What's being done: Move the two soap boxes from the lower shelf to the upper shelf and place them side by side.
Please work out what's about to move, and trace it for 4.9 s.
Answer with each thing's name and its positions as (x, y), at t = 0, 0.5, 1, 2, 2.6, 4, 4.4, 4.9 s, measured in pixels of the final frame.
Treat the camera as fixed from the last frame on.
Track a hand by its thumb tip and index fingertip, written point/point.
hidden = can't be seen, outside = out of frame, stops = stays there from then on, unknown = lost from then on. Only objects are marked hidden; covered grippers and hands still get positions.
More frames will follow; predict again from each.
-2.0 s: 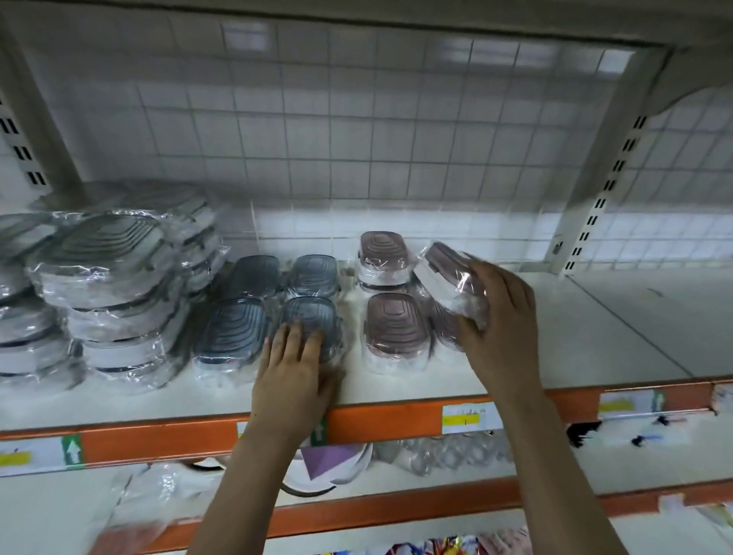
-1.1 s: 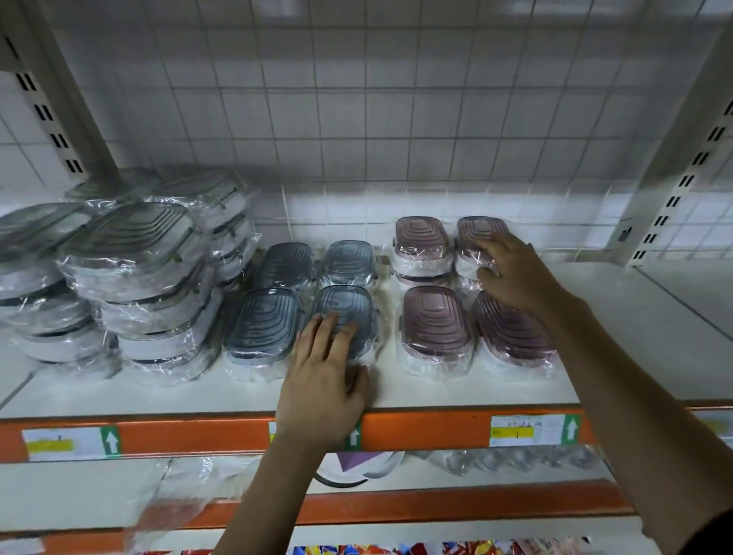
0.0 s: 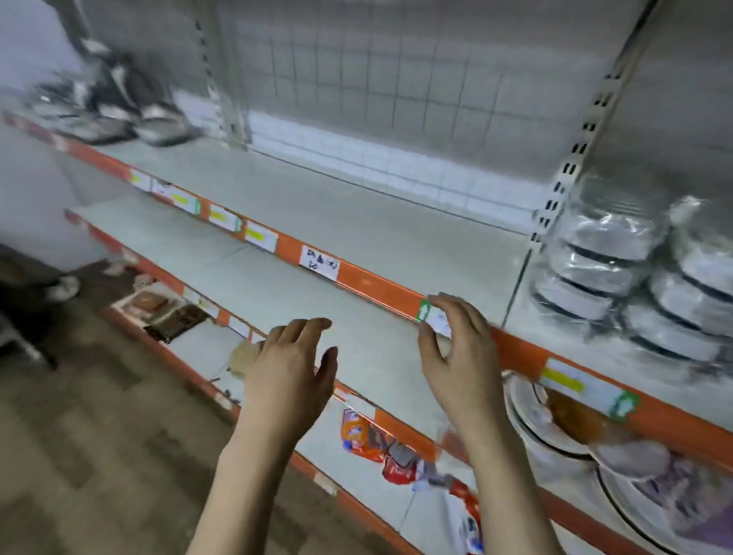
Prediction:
blue-lidded wrapped soap box: hidden hidden (125, 113) (125, 113) (125, 113) (100, 91) (95, 100) (148, 136)
purple-lidded wrapped soap box: hidden hidden (162, 114) (162, 114) (162, 114) (139, 95) (139, 117) (200, 150)
left hand: (329, 353)/(324, 332) (122, 299)/(118, 284) (68, 205)/(64, 198) (35, 152)/(40, 149) (87, 102)/(97, 96) (99, 104)/(108, 91) (97, 118)/(100, 100) (145, 155)/(151, 132)
right hand: (426, 320)/(426, 301) (194, 262)/(195, 243) (117, 177)/(118, 163) (86, 139)/(93, 130) (133, 109)/(138, 97) (133, 111)/(143, 88) (131, 131)/(144, 110) (193, 168)/(207, 142)

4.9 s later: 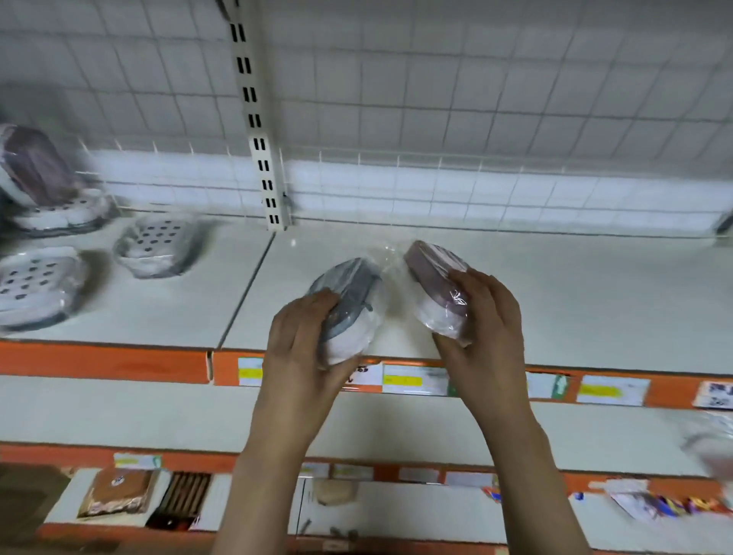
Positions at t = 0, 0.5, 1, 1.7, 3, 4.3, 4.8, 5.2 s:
blue-lidded wrapped soap box: (346, 307) (390, 318) (546, 327) outside outside outside outside outside
purple-lidded wrapped soap box: (436, 288) (494, 312) (641, 329) outside outside outside outside outside
left hand: (362, 347)/(336, 292) (408, 345)/(373, 304) (556, 362)/(528, 314) outside outside outside outside outside
right hand: (445, 329)/(455, 272) (503, 349)/(510, 297) (634, 368)/(655, 310) outside outside outside outside outside

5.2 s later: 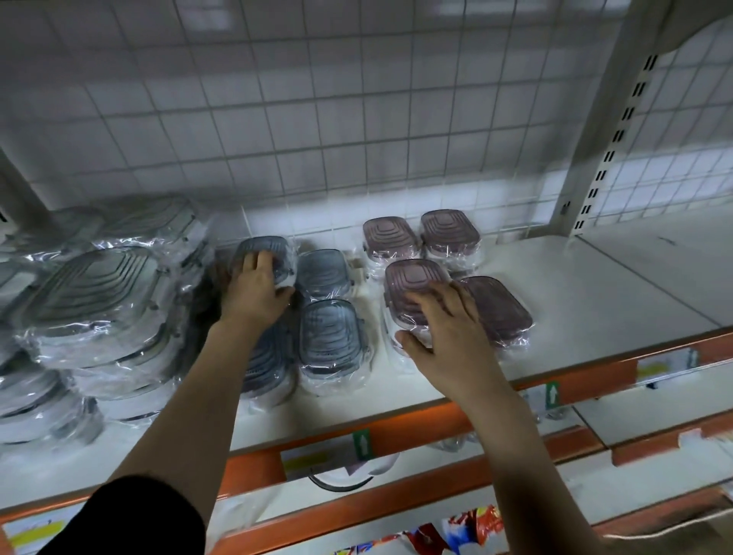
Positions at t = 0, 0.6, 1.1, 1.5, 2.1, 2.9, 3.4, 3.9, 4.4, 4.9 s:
left hand: (290, 286)/(270, 259) (253, 422)/(239, 393) outside outside unknown
right hand: (399, 329)/(407, 290) (318, 361)/(324, 330) outside outside outside unknown

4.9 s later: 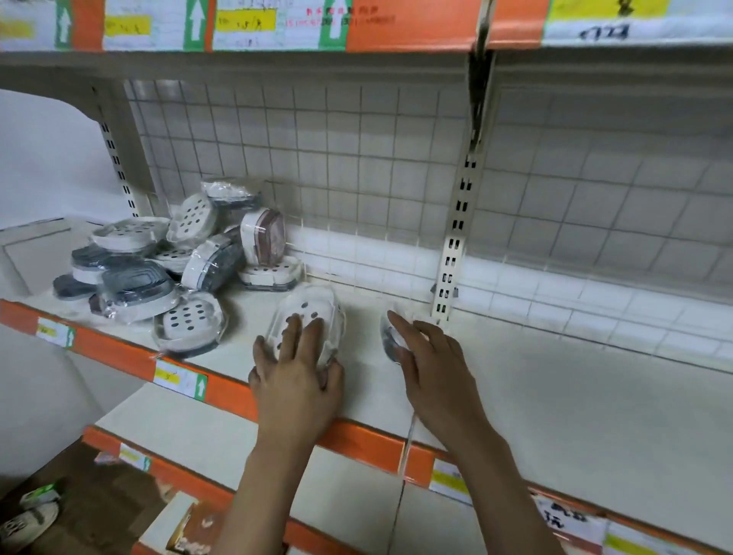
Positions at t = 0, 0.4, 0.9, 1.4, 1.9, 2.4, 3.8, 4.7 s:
blue-lidded wrapped soap box: (305, 327) (412, 414) (591, 463) outside outside outside hidden hidden
blue-lidded wrapped soap box: (401, 335) (528, 427) outside outside outside outside hidden hidden
left hand: (336, 360)/(319, 324) (434, 462)/(438, 409) outside/(650, 479) outside outside outside unknown
right hand: (402, 347)/(390, 306) (528, 468)/(511, 432) outside outside outside unknown

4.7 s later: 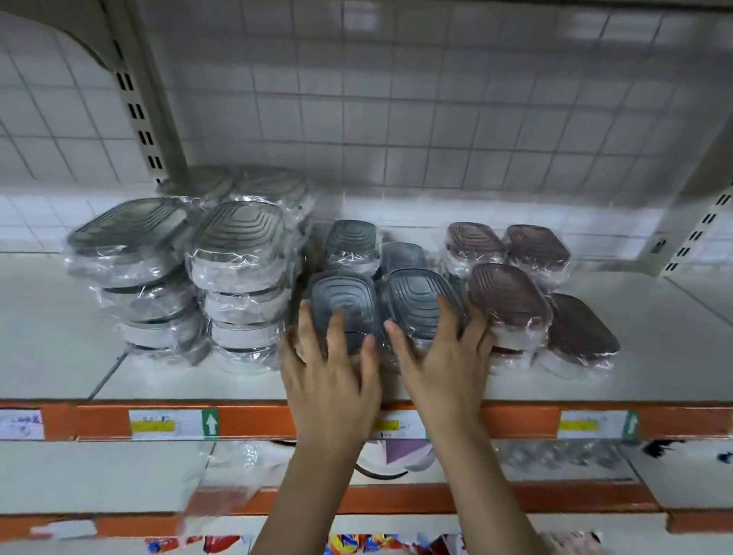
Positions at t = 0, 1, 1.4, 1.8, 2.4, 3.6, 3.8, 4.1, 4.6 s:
left hand: (368, 339)/(334, 313) (308, 356)/(312, 324) outside outside outside outside outside outside outside
right hand: (387, 317)/(441, 294) (385, 329)/(393, 303) (89, 390)/(91, 360) outside outside outside outside outside outside

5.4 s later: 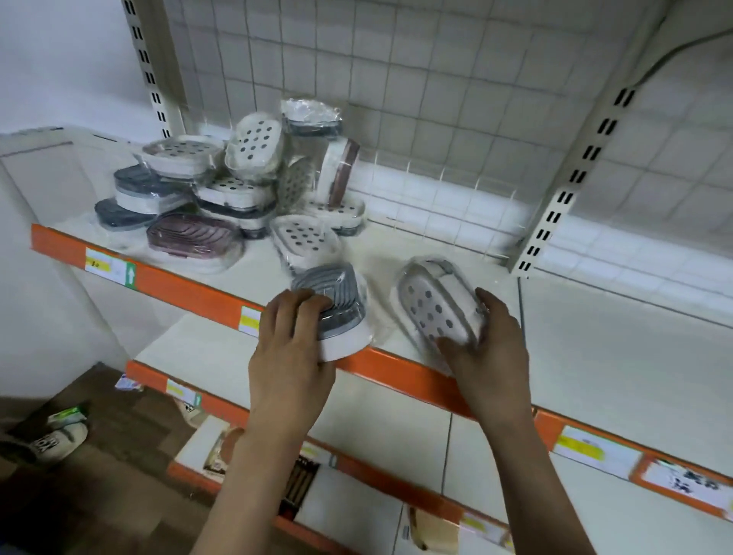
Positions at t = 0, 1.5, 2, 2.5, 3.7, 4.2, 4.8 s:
blue-lidded wrapped soap box: (332, 309) outside outside outside hidden hidden outside
blue-lidded wrapped soap box: (439, 309) outside outside outside hidden hidden outside
left hand: (316, 360)/(325, 303) outside outside outside unknown
right hand: (440, 337)/(473, 286) outside outside outside unknown

